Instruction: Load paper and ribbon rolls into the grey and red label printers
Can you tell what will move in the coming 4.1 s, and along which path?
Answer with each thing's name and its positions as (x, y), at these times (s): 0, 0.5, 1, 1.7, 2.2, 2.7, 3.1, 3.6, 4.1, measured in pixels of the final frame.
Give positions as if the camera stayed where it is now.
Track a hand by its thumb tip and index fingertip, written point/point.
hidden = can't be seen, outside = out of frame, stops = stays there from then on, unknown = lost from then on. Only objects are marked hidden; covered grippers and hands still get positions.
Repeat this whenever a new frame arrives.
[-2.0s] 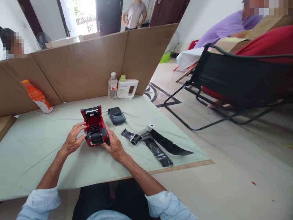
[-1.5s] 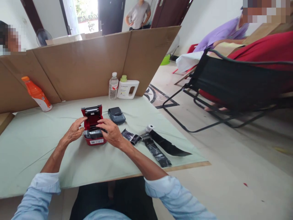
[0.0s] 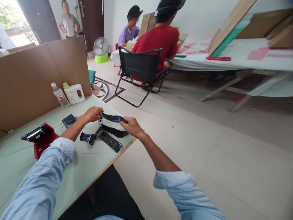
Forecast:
roll with long black strip: (111, 118) (114, 128) (113, 131) stops
roll with long glossy black strip: (109, 140) (109, 140) (110, 144) (110, 143) (80, 165) (49, 165) (52, 156) (51, 157) (50, 158)
left hand: (98, 116)/(103, 114) (102, 128)/(106, 118) (102, 137)/(100, 136) (100, 142)/(102, 135) (66, 169)/(67, 161) (38, 164)/(39, 159) (46, 157)/(49, 151) (48, 156)/(54, 154) (46, 157)/(54, 155)
right hand: (119, 121)/(124, 125) (120, 128)/(127, 134) (121, 129)/(121, 122) (115, 152)/(115, 154) (91, 167)/(89, 169) (60, 167)/(46, 173) (58, 157)/(47, 161) (53, 154)/(47, 158) (49, 154)/(45, 157)

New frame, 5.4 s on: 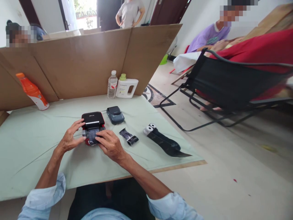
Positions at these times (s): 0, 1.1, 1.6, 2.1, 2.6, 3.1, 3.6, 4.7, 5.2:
red and black label printer: (93, 128) (94, 127) (75, 125) (68, 126) stops
roll with long glossy black strip: (93, 135) (93, 121) (73, 119) (65, 119) stops
left hand: (85, 137)/(87, 124) (92, 141)/(87, 125) (74, 137)/(66, 122) (70, 137)/(60, 125) (68, 135)/(59, 125) (64, 133)/(56, 122) (93, 138)/(96, 133) (112, 129)/(113, 123) (116, 124)/(112, 111)
right hand: (99, 141)/(93, 140) (98, 141)/(103, 121) (79, 138)/(83, 118) (73, 140)/(76, 120) (71, 140)/(75, 120) (83, 141)/(81, 130) (113, 148)/(110, 147) (133, 138)/(137, 131) (117, 118)/(118, 117)

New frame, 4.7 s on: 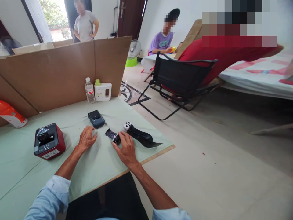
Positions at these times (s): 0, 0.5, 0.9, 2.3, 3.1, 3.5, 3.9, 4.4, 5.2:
small grey label printer: (96, 119) (96, 120) (88, 125) (82, 140) (83, 140) (84, 139) (81, 138) (83, 135) (83, 138)
left hand: (95, 135)/(95, 130) (98, 130)/(93, 118) (91, 133)/(85, 123) (74, 146)/(70, 134) (76, 139)/(78, 133) (77, 138)/(77, 132) (76, 136)/(77, 131) unknown
right hand: (114, 141)/(116, 133) (99, 124)/(100, 122) (92, 133)/(92, 127) (86, 147)/(87, 132) (86, 148)/(87, 132) (86, 148)/(87, 132) (83, 149)/(86, 131) (83, 147)/(87, 129) (85, 148)/(87, 131)

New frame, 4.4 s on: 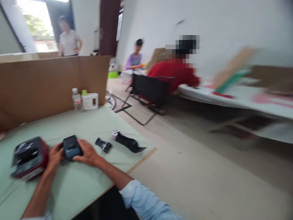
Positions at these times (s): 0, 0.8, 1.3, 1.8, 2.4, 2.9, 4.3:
small grey label printer: (72, 148) (72, 151) (72, 151) (73, 151) (72, 154) stops
right hand: (72, 161)/(76, 140) (75, 162)/(76, 142) (75, 161)/(77, 142) (75, 161)/(76, 142) (76, 163)/(76, 144) (76, 160)/(76, 144) (75, 149)/(72, 151)

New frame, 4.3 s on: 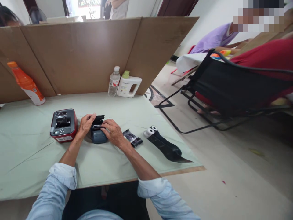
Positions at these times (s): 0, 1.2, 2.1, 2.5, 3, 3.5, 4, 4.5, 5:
small black ribbon roll: (133, 138) (133, 138) (133, 138) (133, 138) (133, 138) (133, 138) (137, 143) (133, 146) (118, 146)
white printed paper roll: (97, 126) (121, 140) (133, 145) (131, 156) (135, 141) (137, 123) (134, 126) (133, 129) (133, 129)
left hand: (97, 113)/(93, 121) (97, 126)/(98, 118) (135, 153)/(130, 138) (128, 156)/(131, 147) (130, 135)/(135, 130) (133, 117)/(140, 113) (132, 121)/(135, 117) (135, 146)/(137, 140) (115, 144)/(114, 137)
right hand: (101, 128)/(98, 128) (125, 139)/(122, 140) (144, 146)/(139, 148) (139, 158)/(138, 157) (145, 148)/(143, 148) (140, 135)/(141, 128) (134, 147)/(134, 142) (142, 140)/(133, 144) (119, 143)/(114, 140)

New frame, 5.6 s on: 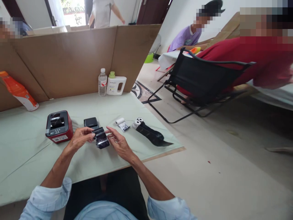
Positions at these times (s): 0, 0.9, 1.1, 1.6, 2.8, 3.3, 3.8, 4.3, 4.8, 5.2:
small black ribbon roll: (101, 137) (108, 137) (108, 135) (106, 134) (103, 134) (95, 128) (92, 130) stops
left hand: (97, 136)/(95, 133) (88, 129)/(90, 120) (89, 127)/(91, 120) (89, 127)/(92, 120) (89, 125)/(92, 119) (88, 119)/(89, 117) (88, 119)/(89, 116) (88, 119)/(89, 116) (89, 125)/(91, 119) (89, 127)/(91, 120)
right hand: (108, 138)/(105, 127) (108, 136)/(105, 136) (108, 134)/(105, 135) (106, 133)/(104, 135) (104, 134)/(101, 134) (99, 127)/(93, 126) (97, 127)/(90, 126) (95, 130)/(91, 130) (97, 136)/(91, 131) (94, 138)/(93, 129)

